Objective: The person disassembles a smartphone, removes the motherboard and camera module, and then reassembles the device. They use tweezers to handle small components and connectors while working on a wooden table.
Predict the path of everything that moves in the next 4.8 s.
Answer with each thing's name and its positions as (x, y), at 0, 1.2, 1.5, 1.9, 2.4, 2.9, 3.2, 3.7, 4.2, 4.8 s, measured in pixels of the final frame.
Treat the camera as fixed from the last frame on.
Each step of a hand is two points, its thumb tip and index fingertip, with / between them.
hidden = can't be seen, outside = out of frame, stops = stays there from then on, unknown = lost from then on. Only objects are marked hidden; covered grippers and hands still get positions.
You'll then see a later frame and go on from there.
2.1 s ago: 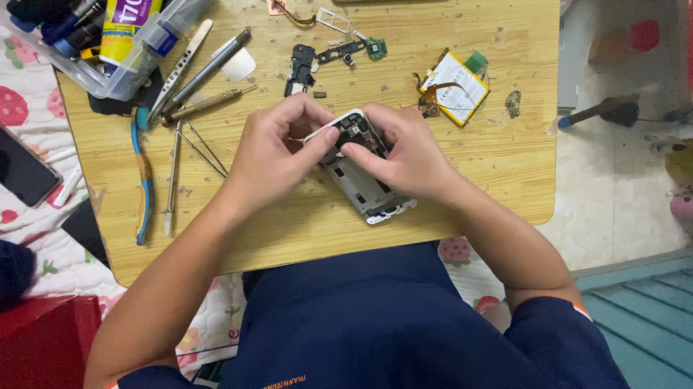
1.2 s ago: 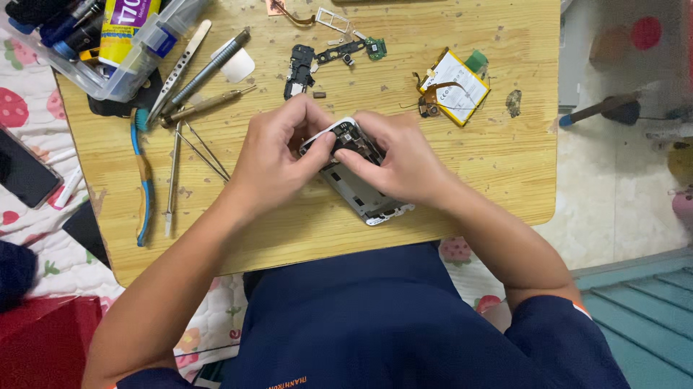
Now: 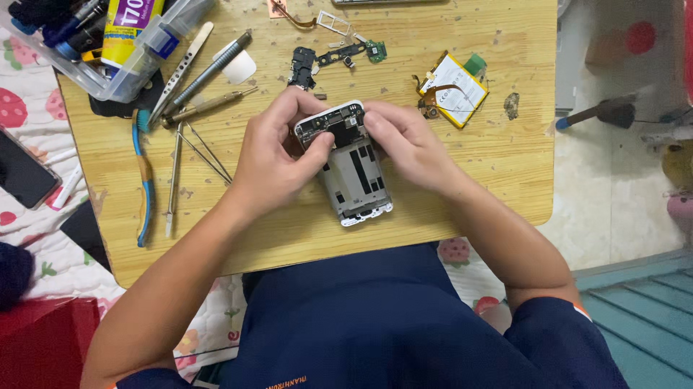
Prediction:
white smartphone chassis: (346, 163) (346, 138) (355, 134) (351, 142) (353, 142) stops
black phone motherboard: (335, 126) (327, 109) (330, 118) (321, 135) (319, 135) (319, 138) (319, 141) stops
left hand: (328, 135)/(329, 114) (318, 115)/(311, 97) (321, 120)/(306, 108) (331, 162)/(333, 107) (321, 144)/(319, 102) (235, 76)/(245, 80) (299, 96)/(302, 92) (341, 48)/(337, 56) (352, 125)/(346, 122) (305, 135)/(310, 132)
right hand: (368, 117)/(341, 125) (345, 135)/(351, 73) (354, 166)/(344, 89) (349, 172)/(332, 118) (347, 173)/(331, 123) (343, 169)/(325, 128) (343, 169)/(326, 131) (340, 161)/(336, 126) (340, 130)/(345, 118) (331, 177)/(319, 130)

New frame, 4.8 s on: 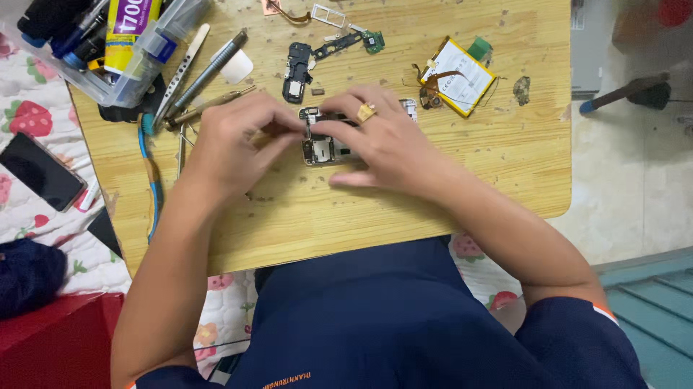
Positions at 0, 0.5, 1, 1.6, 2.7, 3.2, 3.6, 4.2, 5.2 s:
white smartphone chassis: (352, 142) (355, 151) (356, 167) stops
black phone motherboard: (319, 138) (334, 129) stops
left hand: (300, 133)/(303, 129) (310, 133)/(307, 129) (317, 121)/(315, 117) (314, 123)/(315, 117) (314, 122)/(313, 119) (313, 122)/(312, 119) (313, 121)/(314, 119) (316, 124)/(312, 120) (304, 127)/(309, 122)
right hand: (330, 174)/(314, 127) (326, 165)/(335, 113) (339, 145)/(332, 120) (339, 140)/(326, 118) (350, 133)/(326, 118) (350, 131)/(323, 117) (355, 133)/(329, 117) (353, 129)/(326, 112) (355, 128)/(326, 111)

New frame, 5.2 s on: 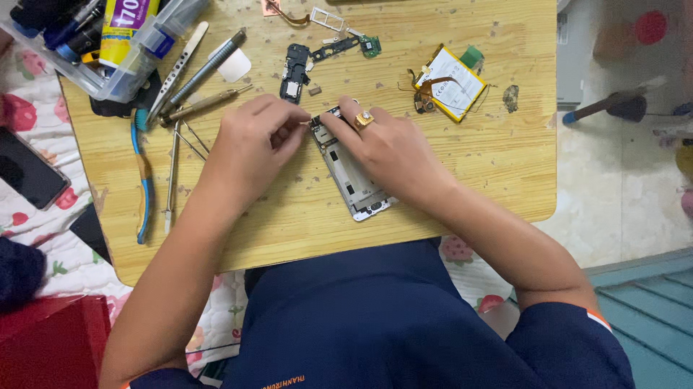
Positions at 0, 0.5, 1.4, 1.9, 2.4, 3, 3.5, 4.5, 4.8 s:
white smartphone chassis: (351, 165) (353, 165) (346, 160) (351, 146) (355, 142) (355, 142) (352, 144) (355, 140) (352, 145)
black phone motherboard: (330, 125) (333, 126) (332, 126) (320, 141) (321, 140) (321, 140) (320, 141) (328, 129) (327, 123)
left hand: (302, 124)/(307, 120) (301, 129)/(309, 134) (278, 101)/(290, 98) (251, 84)/(266, 86) (273, 90)/(277, 95) (297, 90)/(313, 86) (287, 85)/(297, 83) (295, 126)/(291, 129) (319, 151)/(298, 123)
right hand: (353, 127)/(324, 110) (353, 128)/(326, 111) (314, 177)/(329, 117) (339, 177)/(322, 116) (412, 85)/(397, 89) (332, 147)/(332, 101) (337, 174)/(320, 115) (336, 165)/(331, 100) (330, 145)/(333, 95)

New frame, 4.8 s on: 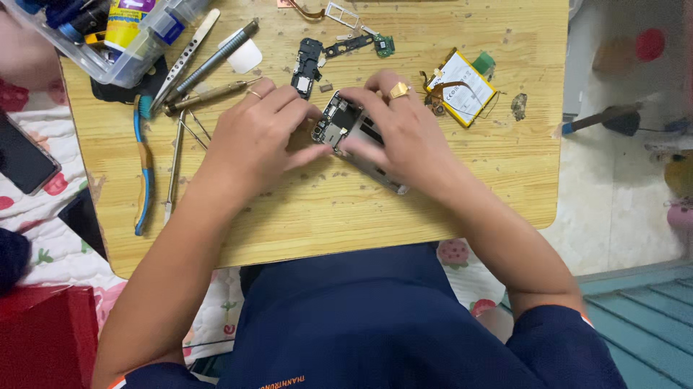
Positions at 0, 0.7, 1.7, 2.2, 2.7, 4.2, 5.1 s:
white smartphone chassis: (363, 145) (361, 152) (362, 140) (360, 141) (360, 141) (366, 159) (370, 153)
left hand: (327, 149)/(308, 119) (326, 153)/(309, 120) (316, 122)/(307, 122) (316, 128)/(306, 132) (315, 126)/(306, 124) (326, 159)/(296, 122) (324, 155)/(307, 122)
right hand: (340, 143)/(346, 93) (341, 117)/(343, 111) (336, 168)/(339, 90) (336, 174)/(338, 93) (336, 171)/(338, 97) (335, 117)/(343, 122) (331, 108)/(338, 102)

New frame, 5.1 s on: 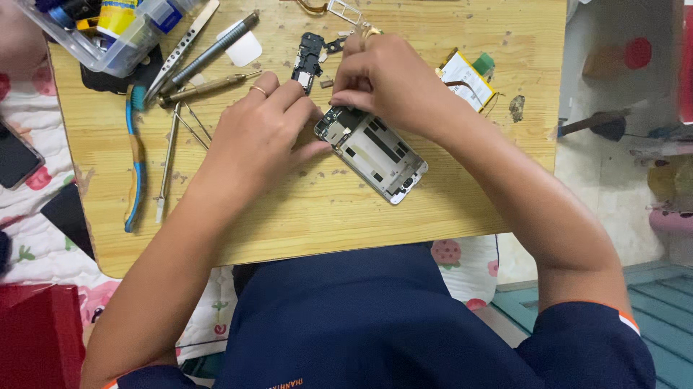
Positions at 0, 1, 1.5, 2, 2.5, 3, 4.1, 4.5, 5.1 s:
silver perforated tweezers: (183, 46) (183, 46) (183, 46) (183, 46) (183, 46) (183, 46) (183, 46) (183, 46) (202, 39)
left hand: (324, 151)/(307, 117) (327, 151)/(303, 123) (328, 150)/(307, 121) (326, 150)/(305, 122) (326, 146)/(306, 119) (323, 148)/(307, 117) (324, 144)/(309, 120) (172, 48)/(182, 44) (178, 62)/(167, 55)
right hand: (332, 104)/(340, 98) (361, 92)/(358, 93) (371, 102)/(360, 98) (362, 116)/(360, 93) (359, 99)/(361, 95) (358, 129)/(355, 102) (338, 101)/(343, 103) (337, 90)/(341, 96) (343, 90)/(345, 94)

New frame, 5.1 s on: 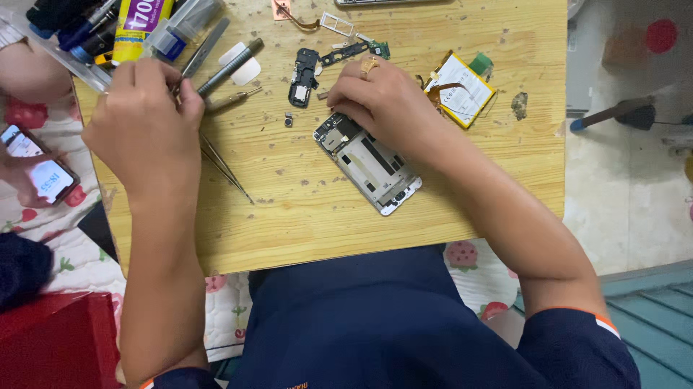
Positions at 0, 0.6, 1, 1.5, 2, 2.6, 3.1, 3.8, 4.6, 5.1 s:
black phone motherboard: (338, 132) (337, 132) (337, 133) (337, 132) (339, 132) (339, 136) (350, 150) (379, 86) (362, 82) (362, 82)
silver perforated tweezers: (193, 65) (249, 79) (265, 86) (267, 89) (268, 89) (270, 91) (235, 77) (257, 90) (260, 84) (248, 101)
left hand: (181, 86)/(169, 80) (278, 97)/(256, 74) (295, 101)/(270, 81) (294, 104)/(272, 84) (292, 105)/(273, 85) (294, 103)/(272, 80) (269, 85)/(236, 67) (297, 98)/(282, 84) (289, 89)/(259, 75) (300, 104)/(268, 87)
right hand: (334, 99)/(336, 103) (332, 100)/(333, 102) (334, 100)/(337, 104) (335, 99)/(337, 102) (334, 100)/(337, 103) (347, 158)/(329, 111) (373, 136)/(362, 142) (383, 80)/(381, 65) (335, 116)/(339, 102) (345, 120)/(357, 131)

